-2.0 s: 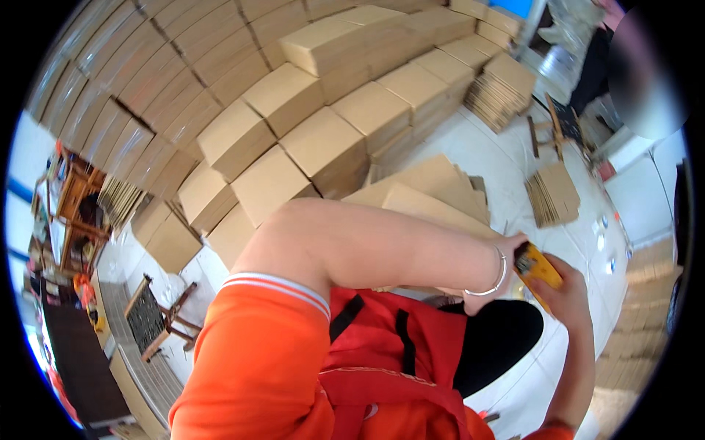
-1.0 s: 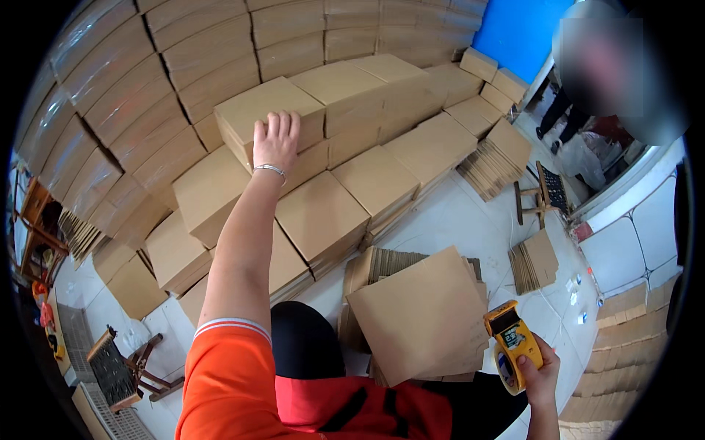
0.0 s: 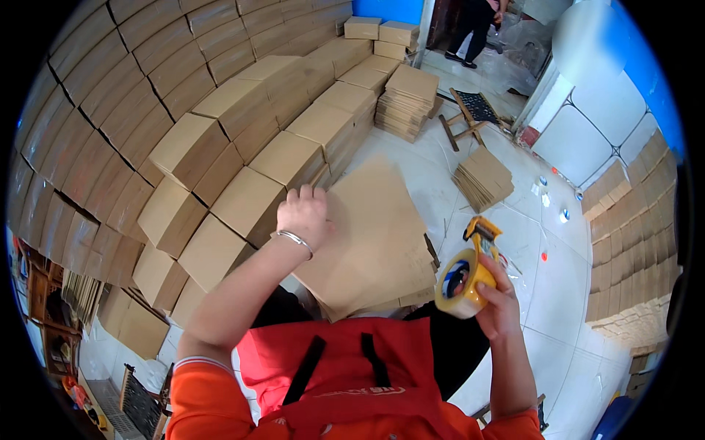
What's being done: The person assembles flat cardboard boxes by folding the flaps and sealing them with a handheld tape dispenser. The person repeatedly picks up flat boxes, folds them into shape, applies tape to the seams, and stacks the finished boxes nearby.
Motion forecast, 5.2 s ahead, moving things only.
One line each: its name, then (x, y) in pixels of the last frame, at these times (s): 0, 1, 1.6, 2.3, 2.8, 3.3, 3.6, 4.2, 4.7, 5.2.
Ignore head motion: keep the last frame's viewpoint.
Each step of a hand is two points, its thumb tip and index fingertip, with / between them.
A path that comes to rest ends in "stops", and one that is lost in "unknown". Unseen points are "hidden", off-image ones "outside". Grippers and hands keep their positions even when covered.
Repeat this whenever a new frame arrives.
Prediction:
yellow tape dispenser: (468, 272) (450, 228) (440, 214) (430, 208) (428, 235) (454, 213) (399, 220) (383, 224) (333, 214) (337, 209)
brown cardboard box: (361, 236) (364, 260) (368, 267) (364, 235) (364, 238) (363, 242) (360, 249) (346, 263) (371, 258) (356, 245)
left hand: (332, 230)/(317, 201) (342, 258)/(320, 262) (361, 252)/(358, 252) (342, 230)/(320, 222) (336, 199)/(325, 191) (351, 210)/(338, 199) (340, 208)/(339, 189) (329, 202)/(334, 203) (322, 233)/(321, 234) (312, 255)/(324, 198)
right hand: (477, 284)/(478, 254) (427, 241)/(430, 234) (421, 203)/(425, 204) (398, 243)/(415, 221) (422, 219)/(416, 223) (452, 220)/(465, 196) (424, 230)/(416, 209) (403, 236)/(400, 212) (314, 205)/(333, 208) (310, 208)/(330, 210)

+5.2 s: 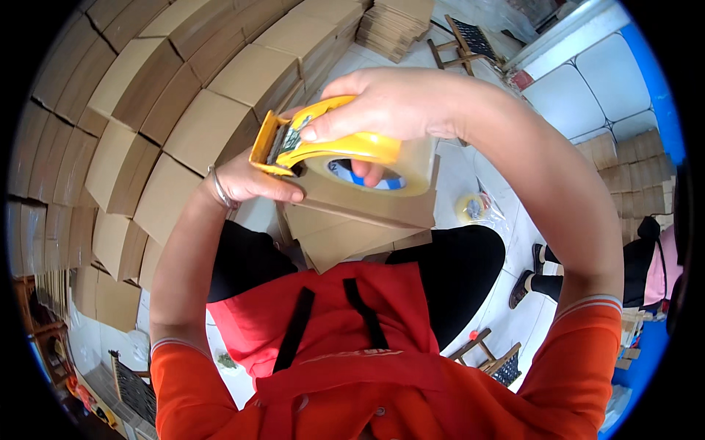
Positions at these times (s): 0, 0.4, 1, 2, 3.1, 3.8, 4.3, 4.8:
yellow tape dispenser: (342, 143) (442, 174) (509, 215) (498, 196) (472, 220) (468, 177) (460, 170) (442, 173)
brown cardboard box: (363, 192) (366, 180) (381, 177) (261, 150) (93, 154) stops
brown cardboard box: hidden hidden hidden (331, 226) (349, 169) (410, 213) (375, 207) (377, 195)
left hand: (300, 204)/(310, 123) (299, 200)/(313, 114) (390, 226)/(442, 165) (229, 200)/(198, 119) (313, 164)/(293, 123) (377, 259)/(362, 247) (318, 183)/(298, 193) (373, 223)/(336, 128)
right hand: (304, 143)/(327, 143) (467, 181)/(440, 162) (520, 223)/(499, 195) (507, 194)/(501, 182) (505, 211)/(488, 189) (453, 176)/(445, 163) (432, 216)/(433, 183) (422, 192)/(422, 179)

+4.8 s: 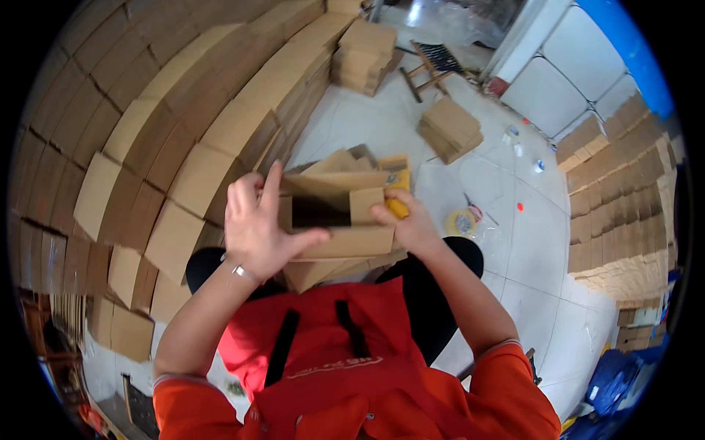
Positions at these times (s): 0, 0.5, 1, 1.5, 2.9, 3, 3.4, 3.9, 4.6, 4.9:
yellow tape dispenser: (397, 187) (407, 203) (372, 206) (344, 215) (359, 207) (426, 210) (435, 219) (432, 223) (445, 224) (458, 208)
brown cardboard box: (334, 214) (335, 225) (317, 225) (314, 248) (328, 235) (333, 227) (337, 222) (330, 230) (322, 228) (270, 234)
left hand: (326, 237)/(280, 162) (308, 215)/(301, 186) (293, 212)/(292, 181) (280, 201)/(288, 201) (291, 269)/(280, 198) (294, 274)/(279, 192) (360, 273)/(384, 185) (370, 262)/(390, 244) (388, 255)/(399, 210) (269, 265)/(229, 203)
right hand: (377, 207)/(382, 197) (402, 190)/(404, 183) (417, 221)/(390, 179) (380, 233)/(361, 187) (369, 224)/(367, 196) (438, 227)/(418, 195) (458, 235)/(435, 203) (438, 234)/(431, 217) (443, 234)/(444, 207) (467, 222)/(466, 195)

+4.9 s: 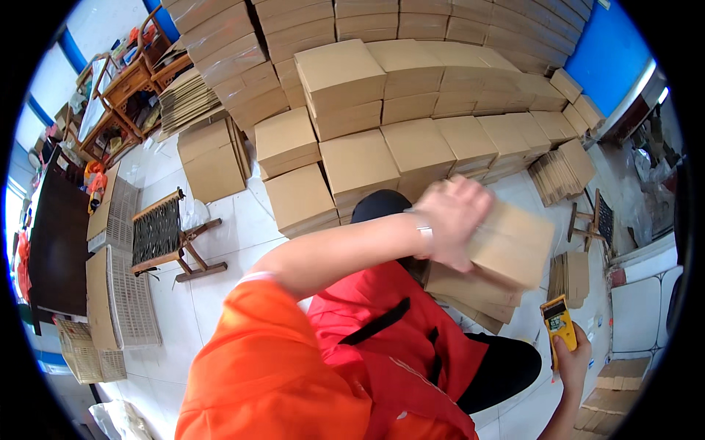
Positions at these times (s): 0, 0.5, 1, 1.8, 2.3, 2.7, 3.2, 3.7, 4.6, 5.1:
yellow tape dispenser: (560, 328) (545, 297) (538, 305) (548, 319) (554, 284) (548, 297) (561, 269) (548, 284) (543, 268) (537, 267)
brown cardboard box: (496, 240) (280, 186) (312, 172) stops
brown cardboard box: hidden (474, 252) (474, 252) (500, 270) (495, 270) (488, 269) (488, 255) (483, 261) (475, 268) (482, 277)
left hand: (462, 255)/(480, 193) (286, 225)/(263, 192) (319, 200)/(316, 170) (477, 270)/(475, 253) (491, 257)/(474, 253) (497, 225)/(481, 224) (488, 271)/(505, 221) (493, 246)/(493, 215) (499, 216)/(497, 200) (495, 218)/(503, 227)
right hand: (558, 340)/(569, 324) (549, 307)/(554, 291) (546, 304)/(548, 298) (552, 304)/(548, 299) (552, 270)/(544, 267) (553, 285)/(545, 281) (528, 267)/(543, 272) (545, 273)/(542, 271) (553, 291)/(554, 262) (537, 296)/(542, 260)

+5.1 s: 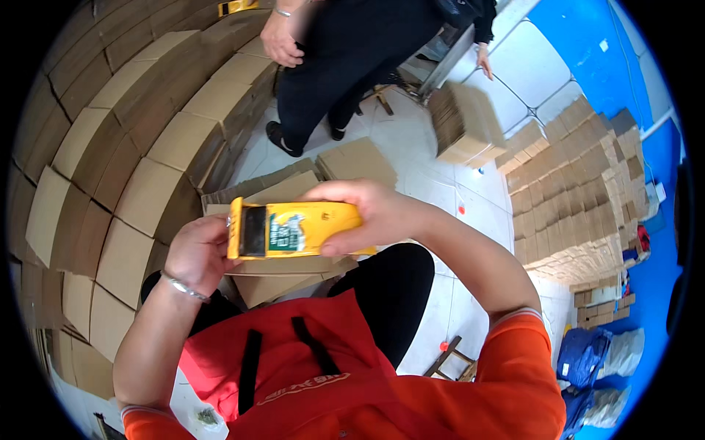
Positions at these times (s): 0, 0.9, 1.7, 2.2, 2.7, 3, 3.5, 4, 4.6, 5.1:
yellow tape dispenser: (297, 229) (218, 231) (228, 230) (250, 228) (380, 229) (408, 231) (371, 240) (402, 220) (316, 205) (323, 221)
brown cardboard box: (286, 247) (286, 247) (280, 256) (269, 252) (281, 243) (274, 241) (265, 234) (258, 248) (60, 331) (66, 300)
left hand: (224, 219)/(242, 214) (192, 212)/(202, 222) (220, 268)/(222, 220) (224, 268)/(216, 206) (281, 276)/(295, 192) (305, 279)/(336, 217) (326, 271)/(325, 252) (265, 276)/(256, 202) (90, 345)/(54, 336) (85, 291)/(59, 278)
right hand: (324, 256)/(299, 212) (211, 237)/(235, 226) (218, 246)/(237, 222) (246, 243)/(257, 221) (398, 246)/(375, 216) (424, 245)/(400, 216) (376, 253)/(377, 233) (410, 232)/(403, 210) (326, 218)/(317, 189) (330, 229)/(328, 202)

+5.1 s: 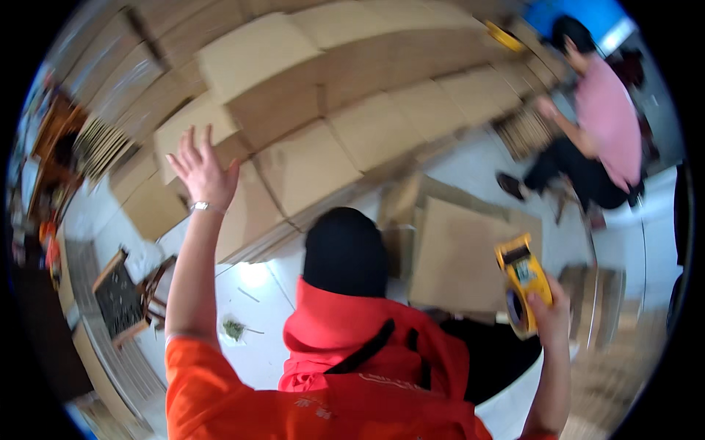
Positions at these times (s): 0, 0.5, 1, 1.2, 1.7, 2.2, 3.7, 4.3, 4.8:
yellow tape dispenser: (524, 282) (537, 318) (547, 313) (558, 304) (544, 271) (547, 277) (531, 291) (581, 287) (545, 293)
brown cardboard box: (463, 258) (467, 258) (472, 265) (508, 287) (493, 292) (503, 291) (486, 274) (485, 270) (491, 276)
left hand: (233, 160)/(212, 126) (436, 249)/(448, 202) (437, 257)/(431, 221) (476, 289)/(466, 272) (466, 301)/(448, 281) (470, 299)/(450, 298) (486, 221)/(482, 209) (485, 218)/(475, 207) (508, 215)/(500, 214)
right hand: (528, 293)/(535, 270) (558, 324)/(561, 303) (552, 315)/(552, 302) (556, 297)/(557, 284) (544, 263)/(537, 252) (549, 272)/(539, 256) (526, 286)/(517, 278) (585, 302)/(591, 277) (558, 321)/(557, 283)

